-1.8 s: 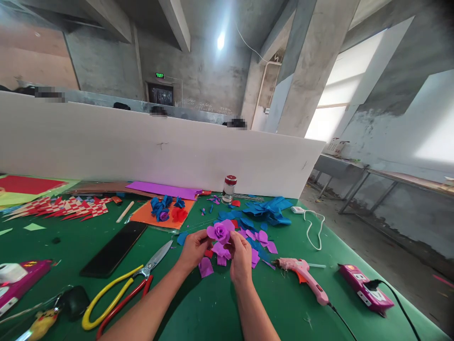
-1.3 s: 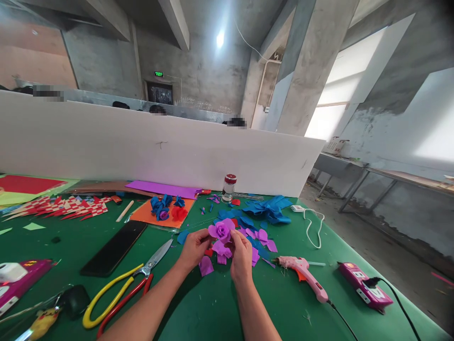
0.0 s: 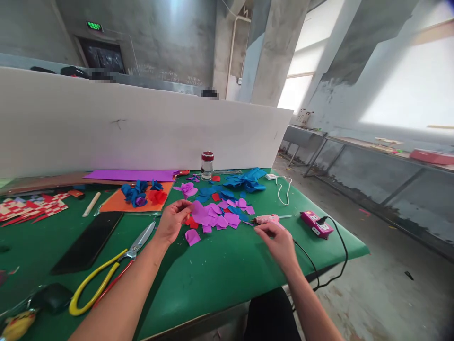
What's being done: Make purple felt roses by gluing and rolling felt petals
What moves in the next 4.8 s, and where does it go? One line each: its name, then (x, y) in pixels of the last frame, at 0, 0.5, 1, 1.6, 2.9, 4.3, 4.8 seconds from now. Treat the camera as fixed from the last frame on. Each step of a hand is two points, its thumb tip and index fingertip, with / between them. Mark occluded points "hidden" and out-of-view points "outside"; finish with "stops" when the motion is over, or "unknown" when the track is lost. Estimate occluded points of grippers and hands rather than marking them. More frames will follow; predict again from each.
purple felt rose: (187, 189) (208, 208) (210, 211) (212, 215) stops
purple felt petal: (199, 212) (207, 227) (208, 234) (207, 241) stops
pink hot glue gun: (270, 220) (273, 225) (276, 224) (239, 238) (223, 242) (223, 242) (227, 241)
left hand: (195, 207)/(192, 207) (207, 224)/(201, 224) (206, 232)/(203, 229) (204, 239)/(200, 234) stops
right hand: (256, 229)/(256, 231) (282, 227)/(286, 237) (281, 227)/(284, 234) (247, 247)/(251, 251) (237, 251)/(236, 246) (238, 252)/(235, 245) (241, 250)/(239, 242)

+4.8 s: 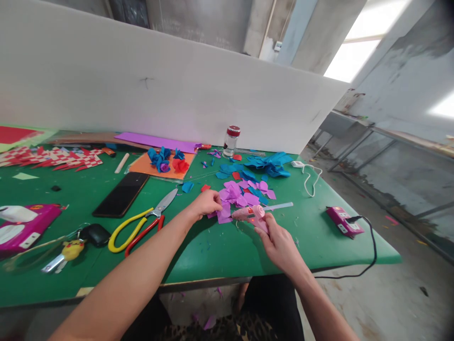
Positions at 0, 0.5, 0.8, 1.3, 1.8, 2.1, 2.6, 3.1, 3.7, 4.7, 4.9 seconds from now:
purple felt rose: (231, 190) (231, 190) (232, 190) (231, 191) (232, 190) (232, 191) (232, 191) (232, 190) (232, 191) (229, 183) (225, 177)
purple felt petal: (224, 213) (224, 212) (225, 213) (224, 213) (225, 213) (224, 213) (223, 213) (224, 213) (225, 211) (222, 203) (220, 199)
pink hot glue gun: (254, 216) (252, 216) (256, 215) (255, 215) (258, 215) (254, 215) (249, 217) (254, 216) (257, 215) (282, 211) (287, 210)
left hand: (221, 211)/(219, 207) (221, 210)/(219, 207) (221, 210)/(220, 207) (221, 210)/(220, 207) (221, 210)/(220, 207) (221, 210)/(220, 207) (221, 211)/(221, 207) (221, 210)/(220, 207) (221, 210)/(220, 208) (223, 200)/(215, 197) (220, 195)/(213, 193)

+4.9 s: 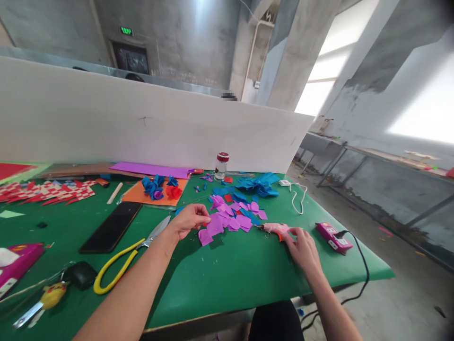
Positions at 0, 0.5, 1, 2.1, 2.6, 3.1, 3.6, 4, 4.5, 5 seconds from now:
purple felt rose: (218, 203) (212, 197) (203, 185) (202, 190) (207, 196) (206, 193) (210, 193) (216, 195) stops
purple felt petal: (214, 224) (209, 219) (218, 197) (227, 193) (229, 192) (226, 193) (223, 194) stops
left hand: (214, 221)/(207, 219) (209, 215)/(201, 214) (200, 195)/(202, 197) (207, 202)/(206, 203) (211, 202)/(210, 205) (210, 203)/(208, 203) (215, 206)/(213, 207) (218, 208)/(216, 211) stops
right hand: (283, 231)/(286, 233) (216, 215)/(215, 221) (223, 200)/(221, 204) (231, 195)/(226, 199) (234, 195)/(228, 199) (230, 196)/(226, 200) (226, 197)/(222, 200) (225, 199)/(222, 201) stops

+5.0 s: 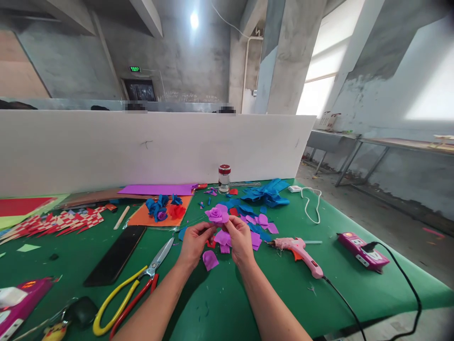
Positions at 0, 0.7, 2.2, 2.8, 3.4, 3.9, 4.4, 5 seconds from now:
right hand: (223, 217)/(221, 220) (223, 219)/(221, 219) (225, 218)/(222, 219) (224, 218)/(221, 221) (222, 220)/(220, 224) (222, 221)/(220, 220) (216, 224)/(217, 222) (214, 227)/(216, 228)

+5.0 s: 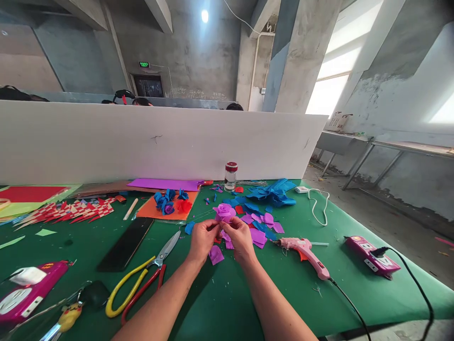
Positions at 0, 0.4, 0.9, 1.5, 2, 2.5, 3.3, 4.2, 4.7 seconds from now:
left hand: (225, 223)/(224, 230) (226, 223)/(224, 227) (226, 223)/(224, 226) (227, 222)/(223, 227) (226, 222)/(223, 226) (217, 217)/(217, 216) (219, 218)/(220, 214) (217, 217)/(217, 212) (219, 217)/(217, 213)

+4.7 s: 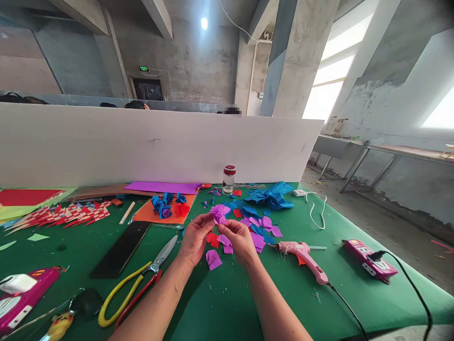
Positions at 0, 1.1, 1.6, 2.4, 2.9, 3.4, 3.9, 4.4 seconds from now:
purple felt rose: (219, 213) (222, 223) (213, 212) (213, 208) (215, 210) (216, 212) stops
pink hot glue gun: (303, 253) (303, 253) (303, 253) (303, 253) (301, 252) (305, 239) (270, 229) (260, 226)
left hand: (217, 221)/(215, 217) (222, 232)/(223, 228) (217, 224)/(216, 221) (215, 220)/(212, 219) (217, 223)/(216, 221) (220, 225)/(219, 224) stops
right hand: (218, 226)/(219, 228) (220, 234)/(220, 233) (219, 230)/(220, 231) (225, 221)/(222, 223) (309, 258)/(315, 266) (311, 252)/(312, 253) (267, 241)/(270, 238) (257, 240)/(263, 239)

